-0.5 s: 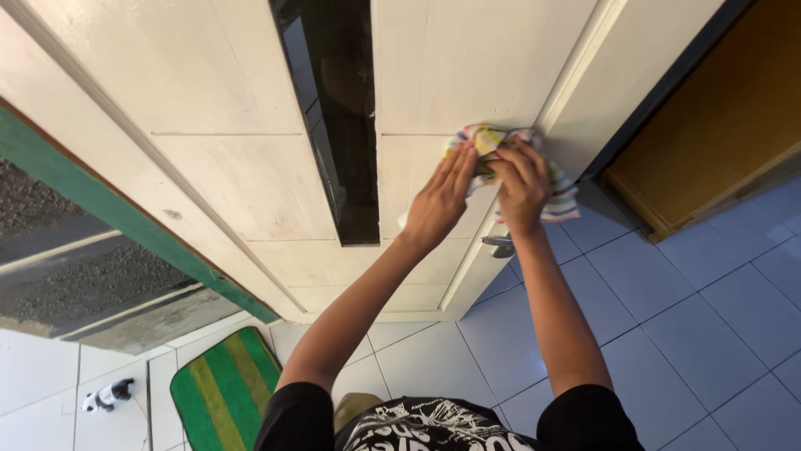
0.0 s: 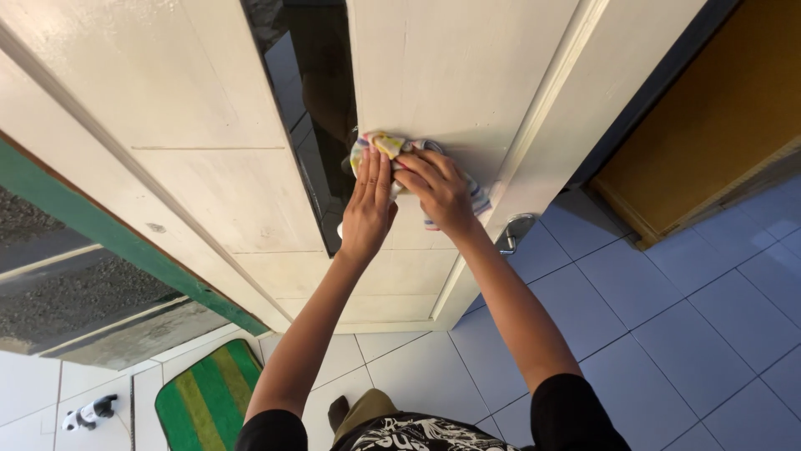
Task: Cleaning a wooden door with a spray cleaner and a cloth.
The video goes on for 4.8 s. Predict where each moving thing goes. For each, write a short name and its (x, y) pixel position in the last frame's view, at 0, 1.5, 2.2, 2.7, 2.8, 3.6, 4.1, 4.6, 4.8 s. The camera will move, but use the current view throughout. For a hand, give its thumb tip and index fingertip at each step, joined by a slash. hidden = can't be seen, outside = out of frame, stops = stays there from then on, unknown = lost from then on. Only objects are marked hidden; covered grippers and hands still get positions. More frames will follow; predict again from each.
striped cloth: (417, 175) (453, 62) outside outside outside hidden hidden hidden hidden
small white spray bottle: (344, 228) (333, 148) (318, 35) outside outside outside outside outside outside
left hand: (381, 198)/(384, 153) (389, 89)/(392, 27) outside outside outside unknown
right hand: (412, 173)/(402, 167) (416, 66)/(403, 26) outside outside outside unknown

